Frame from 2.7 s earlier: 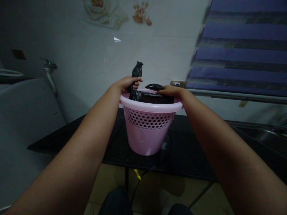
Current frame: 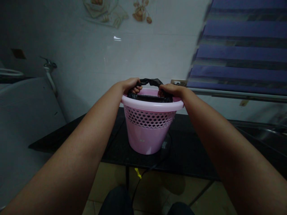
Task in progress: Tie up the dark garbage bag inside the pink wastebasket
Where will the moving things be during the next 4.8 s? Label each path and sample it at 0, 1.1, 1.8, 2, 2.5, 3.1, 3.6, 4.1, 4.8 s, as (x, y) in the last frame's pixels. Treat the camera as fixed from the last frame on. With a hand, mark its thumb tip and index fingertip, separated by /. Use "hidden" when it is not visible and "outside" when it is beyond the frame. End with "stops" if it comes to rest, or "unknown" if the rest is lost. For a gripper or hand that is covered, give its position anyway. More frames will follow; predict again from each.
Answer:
left hand: (143, 85)/(140, 85) (143, 87)/(144, 89) (144, 90)/(146, 91) (143, 89)/(147, 88) (144, 93)/(149, 90) (144, 93)/(148, 90) (141, 93)/(144, 91) (145, 88)/(146, 91) (144, 88)/(147, 92)
right hand: (159, 89)/(158, 96) (159, 96)/(157, 98) (158, 99)/(156, 99) (158, 98)/(156, 98) (159, 96)/(156, 95) (160, 98)/(155, 93) (160, 97)/(156, 96) (158, 96)/(157, 96) (156, 87)/(154, 93)

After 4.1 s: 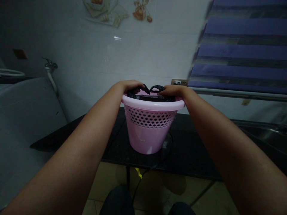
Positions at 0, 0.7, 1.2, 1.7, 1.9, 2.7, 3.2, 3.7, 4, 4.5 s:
left hand: (146, 88)/(146, 91) (145, 88)/(147, 92) (144, 89)/(148, 93) (142, 90)/(146, 92) (141, 90)/(145, 91) (142, 88)/(143, 90) (143, 87)/(144, 91) (143, 92)/(147, 90) stops
right hand: (158, 96)/(158, 96) (157, 86)/(155, 93) (158, 97)/(157, 98) (160, 94)/(156, 94) (161, 94)/(157, 95) (161, 94)/(158, 94) (159, 90)/(158, 91) (161, 94)/(158, 95) (161, 95)/(158, 96) (160, 97)/(157, 97)

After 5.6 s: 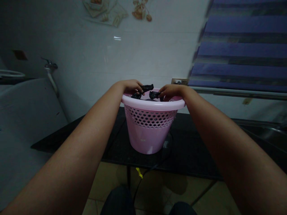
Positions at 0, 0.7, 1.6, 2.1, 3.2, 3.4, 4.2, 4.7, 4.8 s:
left hand: (143, 94)/(148, 92) (142, 94)/(148, 94) (143, 101)/(145, 104) (145, 95)/(147, 98) (147, 91)/(147, 94) (145, 88)/(145, 93) (144, 93)/(147, 96) (142, 95)/(145, 93) (142, 94)/(145, 93)
right hand: (158, 98)/(155, 97) (158, 97)/(156, 97) (158, 103)/(158, 104) (156, 91)/(157, 98) (157, 91)/(155, 92) stops

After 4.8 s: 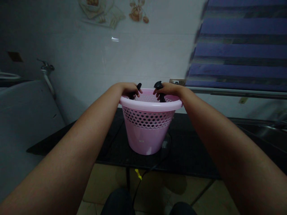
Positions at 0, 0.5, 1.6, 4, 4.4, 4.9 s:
left hand: (140, 95)/(143, 94) (145, 88)/(143, 94) (142, 92)/(144, 95) (149, 81)/(150, 83) stops
right hand: (156, 93)/(152, 94) (154, 87)/(155, 94) (157, 90)/(156, 98) (153, 77)/(151, 82) (152, 79)/(151, 82) (151, 73)/(150, 79)

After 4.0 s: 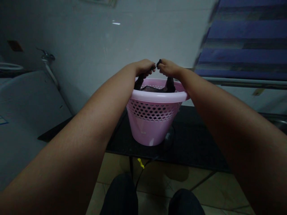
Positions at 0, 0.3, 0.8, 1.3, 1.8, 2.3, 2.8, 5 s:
right hand: (158, 65)/(156, 70) (158, 67)/(156, 70) (157, 60)/(156, 67) (157, 64)/(155, 62) (158, 65)/(155, 66) stops

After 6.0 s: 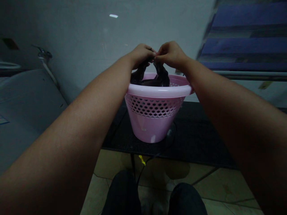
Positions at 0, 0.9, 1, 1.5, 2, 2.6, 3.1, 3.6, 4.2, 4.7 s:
black plastic garbage bag: (150, 82) (153, 82) (153, 82) (153, 82) (153, 83) stops
left hand: (155, 56)/(157, 56) (154, 63)/(156, 58) (155, 63)/(156, 59) (157, 62)/(159, 51) (154, 59)/(155, 52) stops
right hand: (154, 59)/(157, 60) (155, 63)/(157, 62) (156, 62)/(157, 62) (156, 61)/(158, 59) (159, 55)/(160, 62) (157, 55)/(156, 59) (157, 56)/(157, 57) (159, 56)/(155, 55) (160, 58)/(157, 58) (160, 58)/(157, 58)

